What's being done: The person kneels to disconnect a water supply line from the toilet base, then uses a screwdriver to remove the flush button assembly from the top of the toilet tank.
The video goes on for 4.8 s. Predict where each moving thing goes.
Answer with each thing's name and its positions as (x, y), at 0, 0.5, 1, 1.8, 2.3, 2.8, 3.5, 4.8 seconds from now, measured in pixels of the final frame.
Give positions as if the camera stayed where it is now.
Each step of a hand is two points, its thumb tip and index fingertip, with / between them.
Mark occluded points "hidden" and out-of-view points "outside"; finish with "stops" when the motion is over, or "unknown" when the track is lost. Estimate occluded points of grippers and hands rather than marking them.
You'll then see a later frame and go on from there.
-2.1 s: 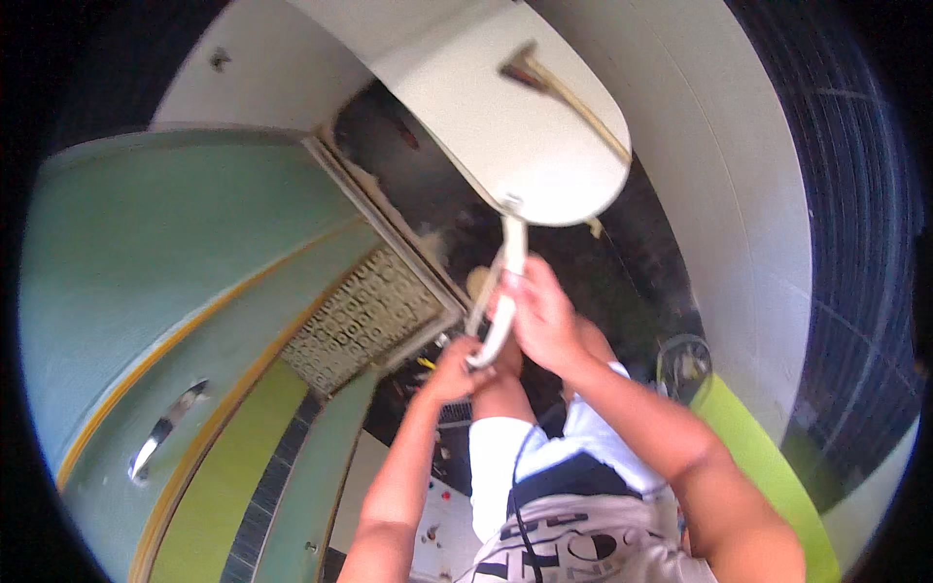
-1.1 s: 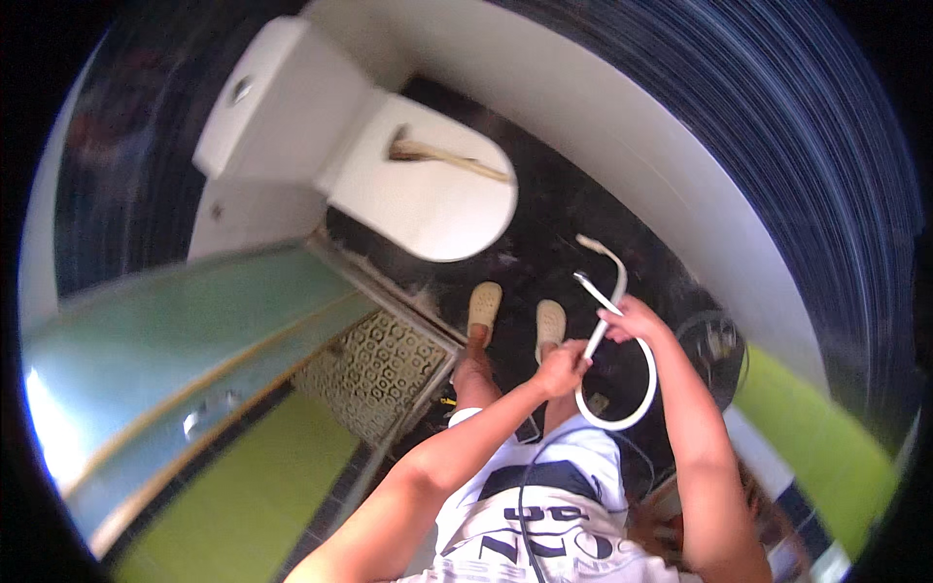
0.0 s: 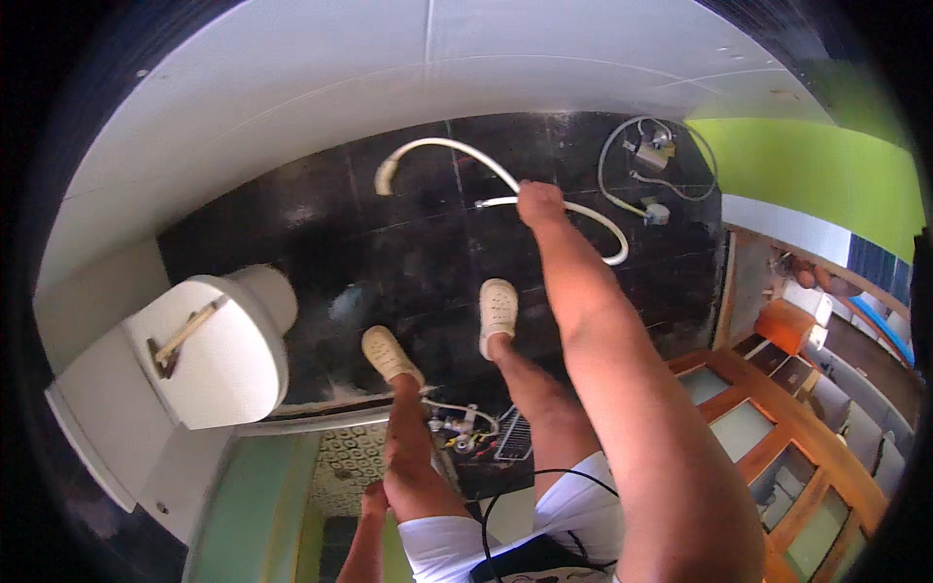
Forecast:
white flexible hose: (601, 223) (476, 219) stops
yellow and black screwdriver: (463, 446) (463, 446) (463, 446) (453, 439) (403, 517) (226, 488) (184, 527) (181, 529)
left hand: (386, 484)/(388, 489) (502, 498)/(508, 498) (526, 445)/(534, 441) (453, 440)/(452, 448) (423, 538)/(410, 539) (244, 530)/(248, 521) (164, 526)/(161, 512) (158, 529)/(157, 516)
right hand: (527, 196)/(528, 192) (574, 171)/(578, 161) (542, 236)/(566, 230) (445, 500)/(447, 492) (401, 527)/(420, 522) (237, 506)/(244, 493) (189, 539)/(185, 525) (180, 526)/(191, 528)

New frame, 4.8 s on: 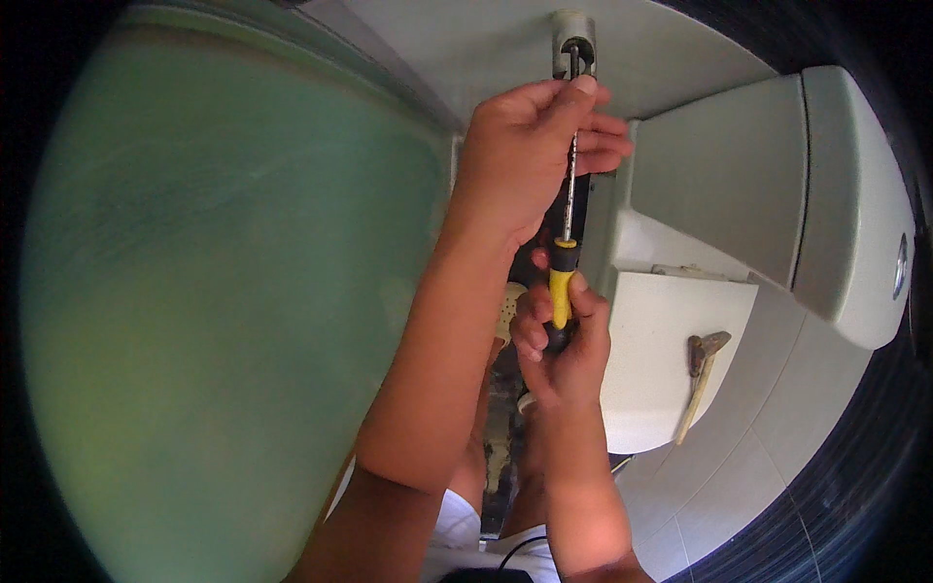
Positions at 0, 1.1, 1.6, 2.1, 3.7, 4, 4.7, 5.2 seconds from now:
yellow and black screwdriver: (566, 245) (544, 248) (573, 257) (565, 251) (565, 255) (559, 252) (568, 254) (551, 257)
left hand: (591, 80)/(602, 100) (578, 99)/(582, 114) (587, 113)/(597, 112) (579, 112)/(600, 114) (590, 139)/(567, 129) (593, 126)/(578, 121) (590, 113)/(580, 118) (571, 110)/(566, 107)
right hand: (588, 280)/(538, 256) (561, 270)/(510, 264) (604, 303)/(539, 296) (535, 292)/(532, 279) (559, 283)/(558, 270) (546, 274)/(544, 255) (546, 269)/(555, 240) (574, 217)/(551, 209)

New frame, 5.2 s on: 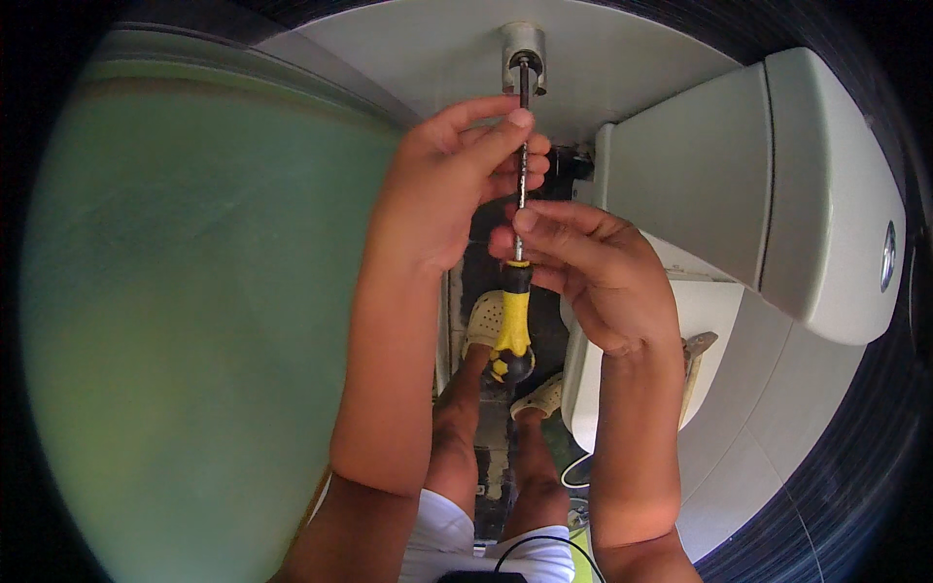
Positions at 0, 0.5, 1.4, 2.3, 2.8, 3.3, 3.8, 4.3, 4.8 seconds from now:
yellow and black screwdriver: (518, 262) (508, 261) (512, 260) (559, 341) (558, 341) (541, 355) (573, 396) (577, 401) (557, 339)
metal sprayer holder: (523, 57) (523, 57) (523, 57) (523, 57) (514, 35) (510, 43) (525, 38) (526, 42) (531, 52)
left hand: (529, 114)/(528, 112) (520, 114)/(531, 120) (534, 114)/(527, 135) (498, 47)/(529, 63) (534, 31)/(537, 68) (566, 51)/(546, 69) (575, 46)/(575, 57) (573, 58)/(573, 72) (502, 161)/(520, 167)
right hand: (536, 221)/(516, 215) (504, 215)/(495, 212) (509, 197)/(497, 192) (557, 280)/(543, 293) (547, 305)/(534, 317) (532, 326)/(521, 340) (565, 377)/(550, 388) (573, 380)/(556, 390) (541, 351)/(546, 309)

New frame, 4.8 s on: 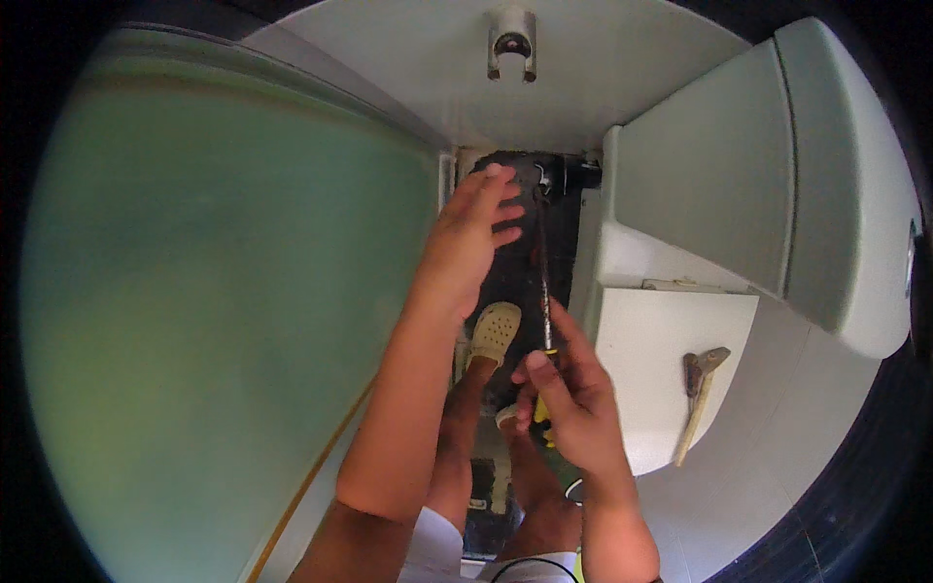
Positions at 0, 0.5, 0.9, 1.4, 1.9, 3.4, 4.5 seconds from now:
yellow and black screwdriver: (550, 351) (539, 305) (549, 303) (536, 295) (531, 263) (520, 265) (523, 255)
left hand: (489, 160)/(513, 169) (537, 113)/(538, 98) (483, 86)/(523, 83) (479, 60)/(507, 55) (477, 52)/(505, 55) (532, 152)/(534, 147) (509, 125)/(516, 127)
right hand: (531, 364)/(539, 319) (525, 333)/(541, 251) (529, 325)/(551, 250) (517, 320)/(541, 245) (516, 283)/(535, 215) (508, 273)/(504, 256) (503, 273)/(497, 247)

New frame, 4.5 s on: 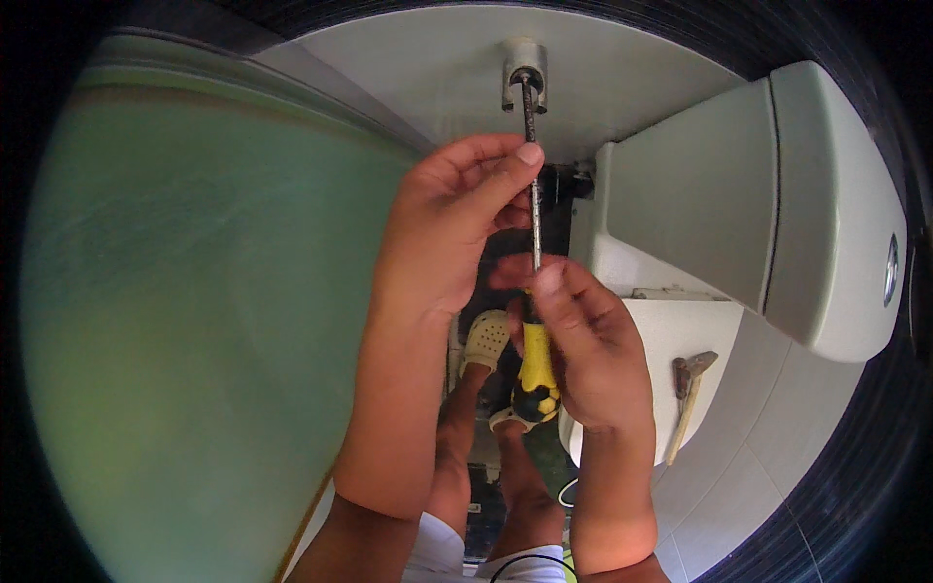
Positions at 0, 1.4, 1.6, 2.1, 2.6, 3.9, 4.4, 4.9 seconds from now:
yellow and black screwdriver: (536, 277) (559, 441) (549, 464) (565, 463) (581, 467) (599, 399) (564, 355) (561, 258)
metal sprayer holder: (523, 73) (496, 58) (485, 60) (497, 65) (492, 72) (502, 337) (514, 312) (520, 152)
left hand: (526, 153)/(528, 151) (543, 82)/(526, 83) (537, 91)/(517, 88) (545, 87)/(528, 87) (537, 89)/(519, 95) (480, 290)/(527, 309) (508, 280)/(525, 286) (528, 75)/(547, 78)
right hand: (520, 295)/(510, 268) (544, 456)/(539, 435) (540, 478)/(536, 454) (552, 474)/(547, 454) (570, 480)/(566, 454) (596, 415)/(591, 378) (562, 372)/(561, 332) (556, 272)/(566, 211)

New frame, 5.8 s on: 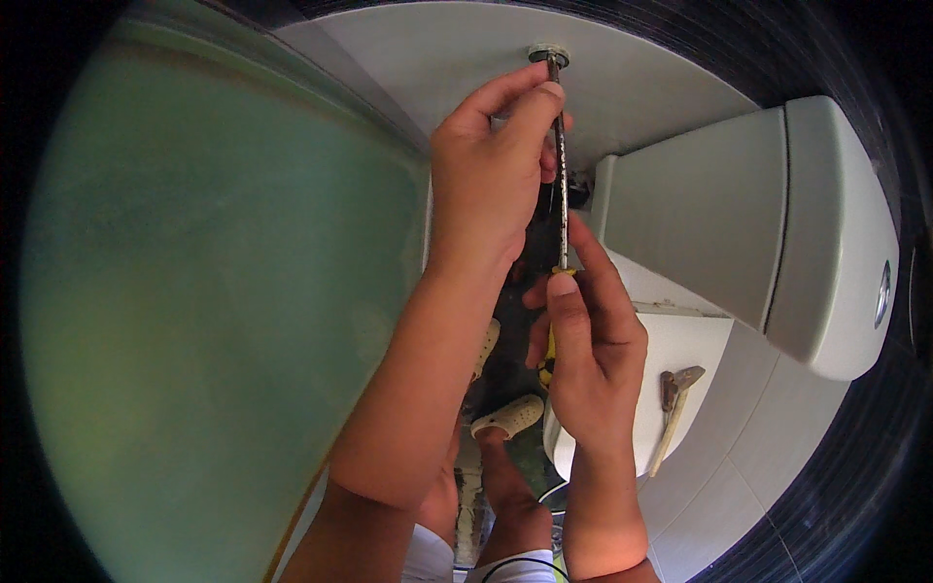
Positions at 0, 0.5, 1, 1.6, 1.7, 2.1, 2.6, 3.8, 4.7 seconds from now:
yellow and black screwdriver: (563, 268) (545, 269) (519, 242) (527, 271) (529, 273) (536, 266) (539, 272) (564, 283) (496, 113)
metal sprayer holder: (507, 137) (495, 121) (492, 110) (491, 103) (498, 101) (487, 111) (489, 114) (492, 101) (878, 290)
left hand: (557, 87)/(550, 77) (555, 89)/(541, 81) (547, 87)/(541, 93) (550, 82)/(546, 85) (552, 85)/(549, 89) (550, 85)/(550, 98) (554, 90)/(542, 107) (562, 79)/(549, 107) (866, 298)/(877, 243)
right hand: (557, 284)/(568, 228) (559, 266)/(539, 220) (499, 256)/(524, 217) (531, 330)/(519, 285) (511, 321)/(540, 275) (519, 308)/(541, 264) (513, 303)/(536, 265) (533, 319)/(489, 288) (490, 313)/(473, 296)

